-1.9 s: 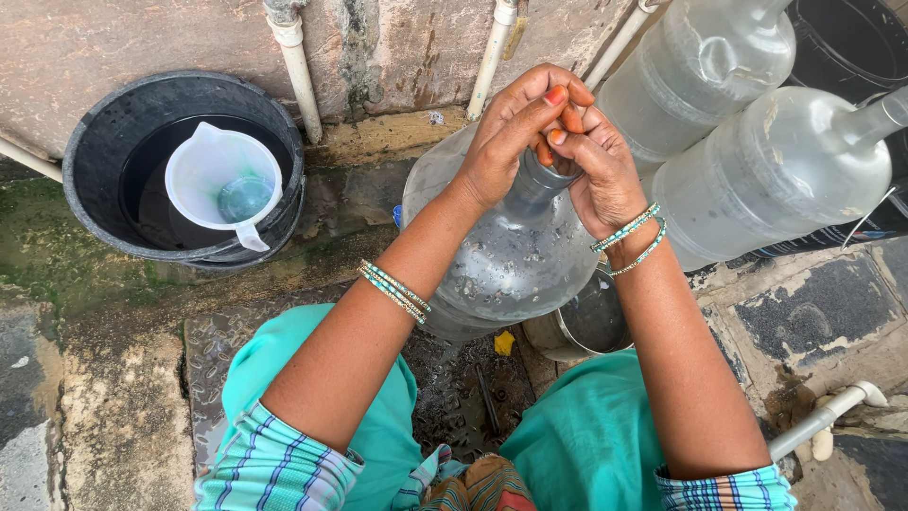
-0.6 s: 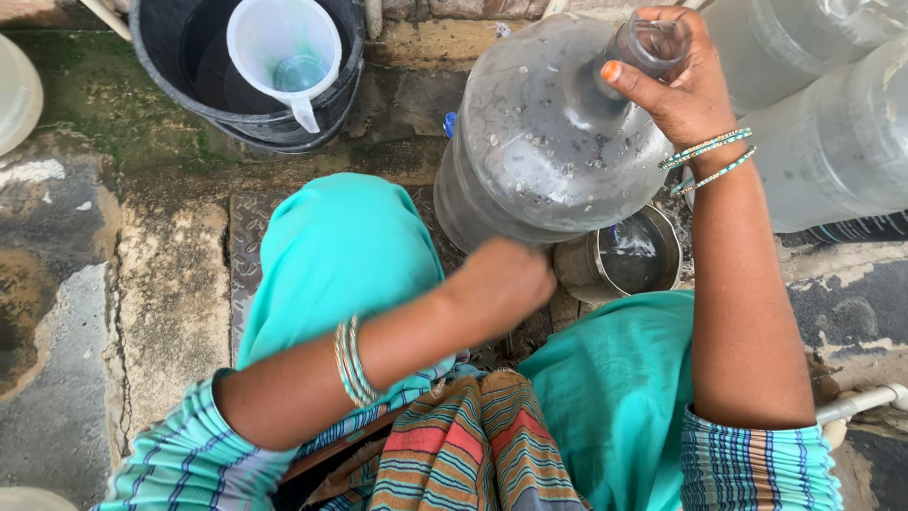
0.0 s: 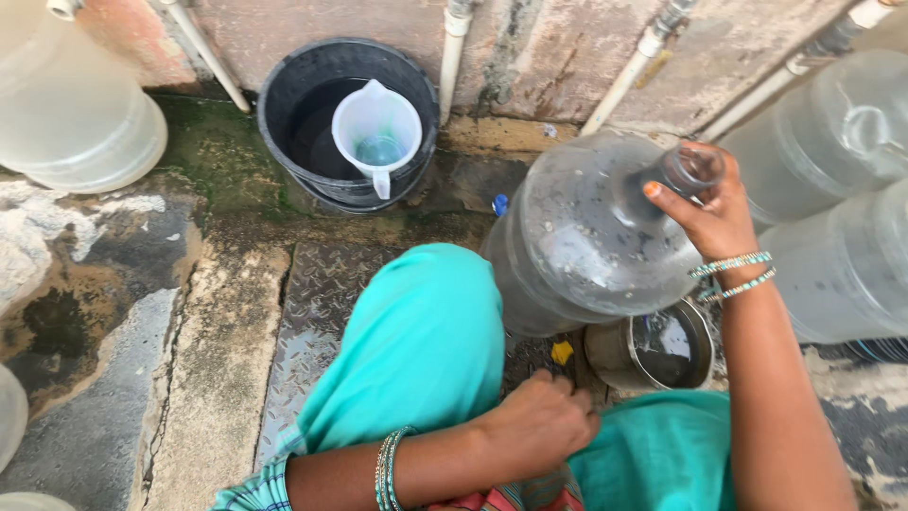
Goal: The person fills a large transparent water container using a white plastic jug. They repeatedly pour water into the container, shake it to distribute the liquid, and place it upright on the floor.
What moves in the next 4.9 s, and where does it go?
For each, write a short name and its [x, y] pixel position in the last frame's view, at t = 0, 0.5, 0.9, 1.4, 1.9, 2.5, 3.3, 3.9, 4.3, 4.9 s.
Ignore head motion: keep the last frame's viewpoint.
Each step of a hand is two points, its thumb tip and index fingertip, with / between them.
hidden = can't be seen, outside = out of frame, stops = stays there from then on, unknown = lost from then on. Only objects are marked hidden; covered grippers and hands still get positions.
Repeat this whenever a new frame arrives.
white plastic jug: [377, 131] [377, 130] [377, 130] [364, 124] [345, 127] [469, 92] [700, 132] [695, 130] [716, 125] [775, 128]
left hand: [569, 439]/[571, 426] [429, 176]/[387, 140] [408, 176]/[395, 172] [324, 117]/[343, 127] [361, 142]/[354, 138] [435, 130]/[435, 111] [630, 134]/[639, 106] [648, 113]/[663, 74] [673, 116]/[665, 75] [722, 136]/[701, 80]
right hand: [651, 190]/[686, 149] [647, 189]/[687, 162] [651, 201]/[695, 178] [656, 208]/[690, 187] [645, 207]/[681, 188] [614, 182]/[658, 162] [599, 173]/[644, 137] [601, 171]/[641, 138] [601, 171]/[646, 142] [595, 182]/[660, 141]

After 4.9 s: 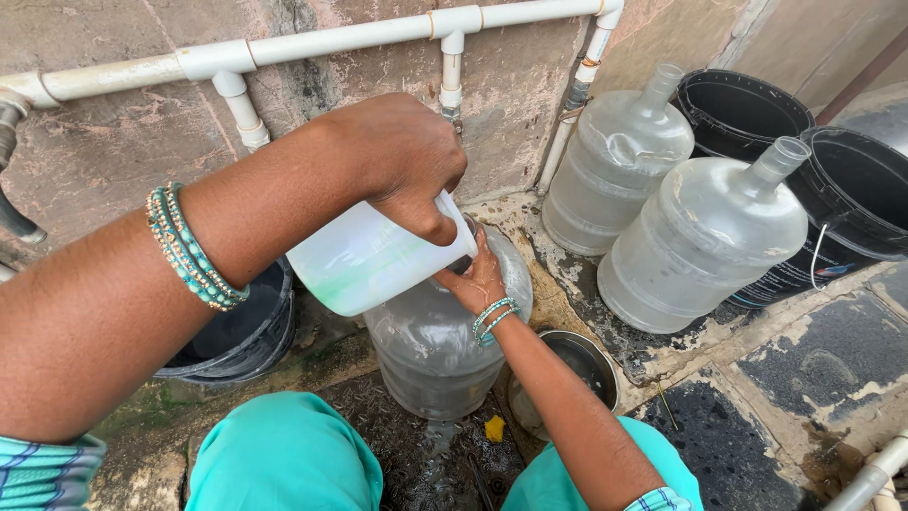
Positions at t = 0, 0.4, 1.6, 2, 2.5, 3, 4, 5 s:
large clear water container with blue tap: [444, 326] [446, 322] [439, 312] [462, 302] [489, 173] [457, 282] [511, 195] [478, 231]
white plastic jug: [377, 253] [349, 245] [218, 307] stops
left hand: [436, 232]/[411, 196] [397, 203]/[365, 178] [298, 308]/[281, 317] [365, 264]/[345, 267] [266, 199]/[302, 192] [336, 220]/[302, 226] [279, 208]/[302, 163] [346, 209]/[307, 182]
right hand: [431, 273]/[471, 220] [428, 265]/[458, 221] [431, 264]/[458, 238] [527, 206]/[556, 171] [880, 131]/[891, 92] [660, 279]/[639, 300] [777, 277]/[750, 268] [719, 289]/[707, 290]

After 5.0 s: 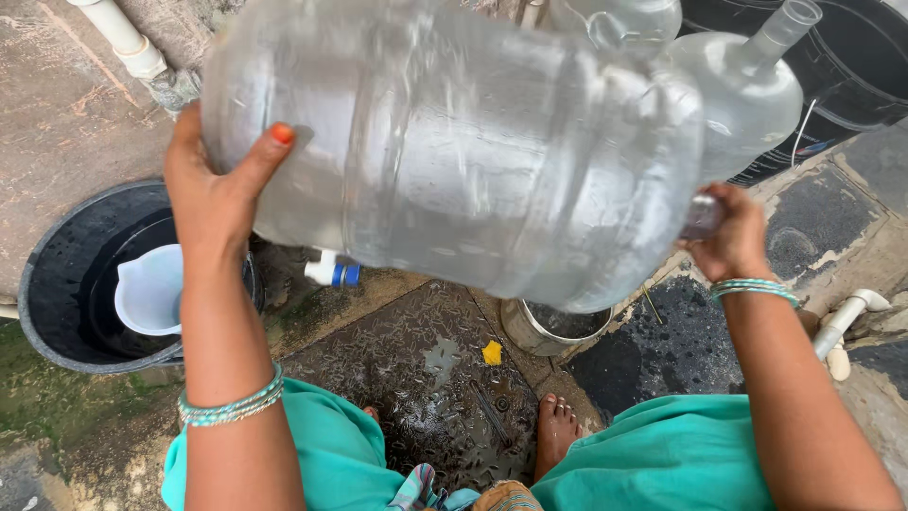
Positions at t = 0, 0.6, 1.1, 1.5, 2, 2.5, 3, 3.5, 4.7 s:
large clear water container with blue tap: [454, 153] [453, 126] [452, 270] [486, 128] [458, 210] [472, 181] [470, 192] [469, 202] [457, 188]
left hand: [286, 148]/[225, 115] [174, 127]/[171, 87] [342, 185]/[278, 188] [11, 137]/[74, 77] [293, 141]/[273, 136] [254, 153]/[245, 116] [288, 155]/[272, 135] [288, 156]/[276, 142] [276, 159]/[268, 128]
right hand: [716, 185]/[702, 187] [787, 155]/[745, 158] [639, 254]/[625, 268] [769, 168]/[729, 150] [663, 229]/[643, 244] [714, 182]/[682, 181] [714, 187]/[694, 191] [711, 194]/[696, 196] [712, 196]/[688, 198]

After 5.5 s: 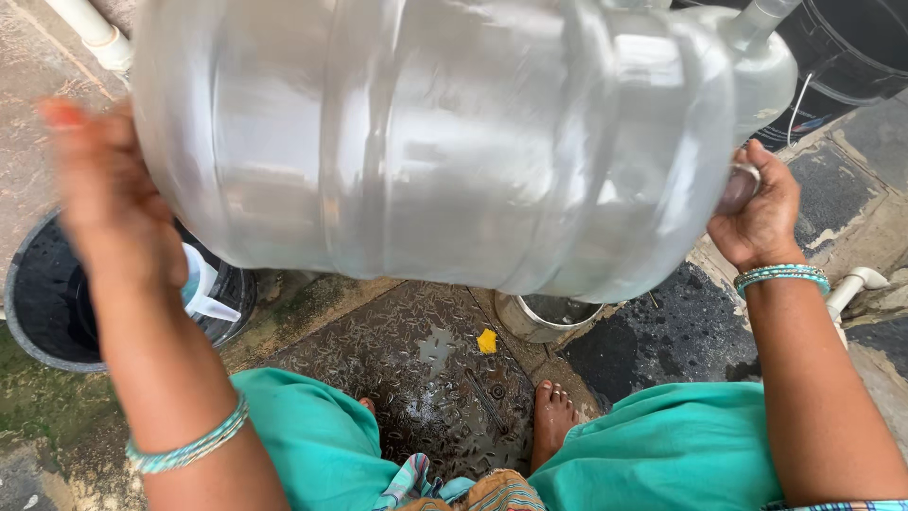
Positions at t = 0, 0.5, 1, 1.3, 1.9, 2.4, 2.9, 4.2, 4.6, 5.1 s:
large clear water container with blue tap: [437, 142] [434, 164] [433, 213] [429, 191] [441, 214] [445, 212] [430, 117] [791, 55] [712, 85] [739, 90]
left hand: [87, 125]/[151, 94] [229, 146]/[210, 137] [263, 132]/[219, 163] [254, 140]/[223, 160] [279, 151]/[248, 188] [291, 153]/[232, 168] [304, 56]/outside unknown
right hand: [755, 147]/[725, 158] [720, 157]/[711, 168] [664, 204]/[645, 215] [672, 189]/[657, 199] [674, 200]/[660, 206] [670, 206]/[655, 213] [590, 238]/[561, 225] [566, 232]/[538, 207] [561, 267]/[531, 246] [625, 239]/[594, 226]

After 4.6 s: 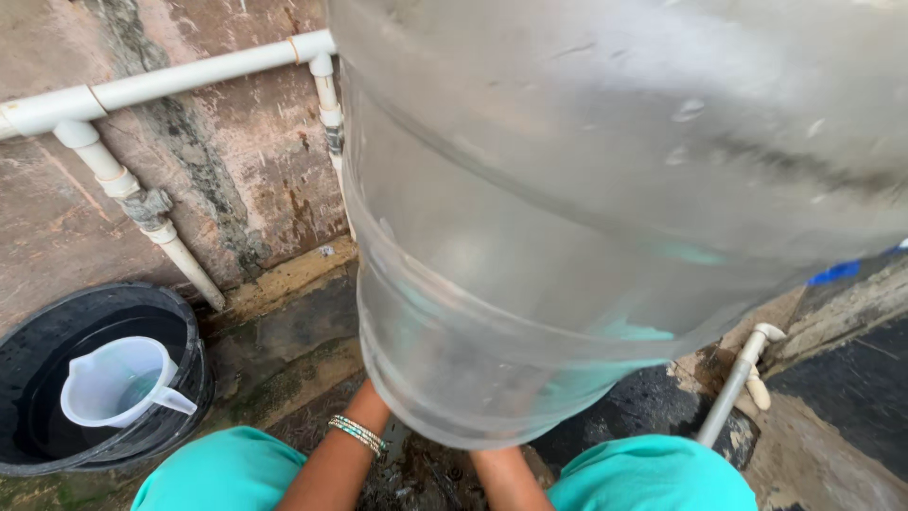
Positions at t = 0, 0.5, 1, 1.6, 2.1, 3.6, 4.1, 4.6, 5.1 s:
large clear water container with blue tap: [582, 192] [608, 194] [583, 190] [571, 177] [574, 170] [518, 183] [548, 159] [506, 156] [474, 139]
left hand: [444, 335]/[443, 318] [534, 316]/[519, 306] [534, 314]/[517, 304] [524, 316]/[512, 309] [542, 316]/[527, 303] [526, 318]/[510, 308] [529, 311]/[509, 295] [513, 303]/[497, 279] [452, 296]/[457, 278]
right hand: [496, 340]/[469, 324] [549, 313]/[524, 305] [535, 324]/[511, 319] [528, 305]/[511, 295] [533, 306]/[517, 294] [522, 304]/[507, 291] [516, 298]/[501, 286] [510, 316]/[507, 317] [465, 288]/[464, 261]

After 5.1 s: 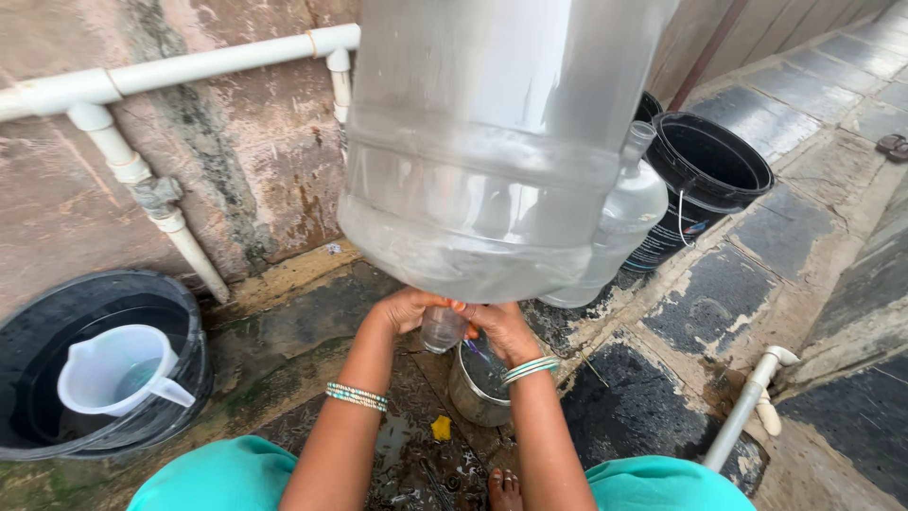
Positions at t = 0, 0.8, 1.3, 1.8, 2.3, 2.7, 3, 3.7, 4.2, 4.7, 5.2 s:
large clear water container with blue tap: [490, 142] [461, 95] [346, 287] [337, 336] [310, 332] [304, 326] [302, 327] [315, 331] [344, 346] [353, 353] [350, 353]
white plastic jug: [118, 370] [118, 370] [118, 370] [118, 370] [146, 358] [108, 388] [111, 403] [78, 341] [195, 283] [231, 279] [217, 281]
left hand: [459, 302]/[465, 284] [443, 259]/[471, 271] [462, 291]/[470, 293] [252, 366]/[229, 356] [187, 395]/[190, 384] [99, 384]/[100, 365] [154, 384]/[134, 374] [117, 352]/[93, 349] [184, 322]/[169, 298] [245, 291]/[230, 259] [249, 264]/[250, 225]
right hand: [474, 294]/[473, 266] [532, 262]/[557, 207] [354, 247]/[322, 207] [360, 288]/[338, 242] [334, 298]/[313, 244] [331, 292]/[315, 244] [329, 294]/[318, 249] [316, 286]/[328, 232] [331, 294]/[350, 213] [326, 304]/[344, 249] [324, 302]/[341, 251]

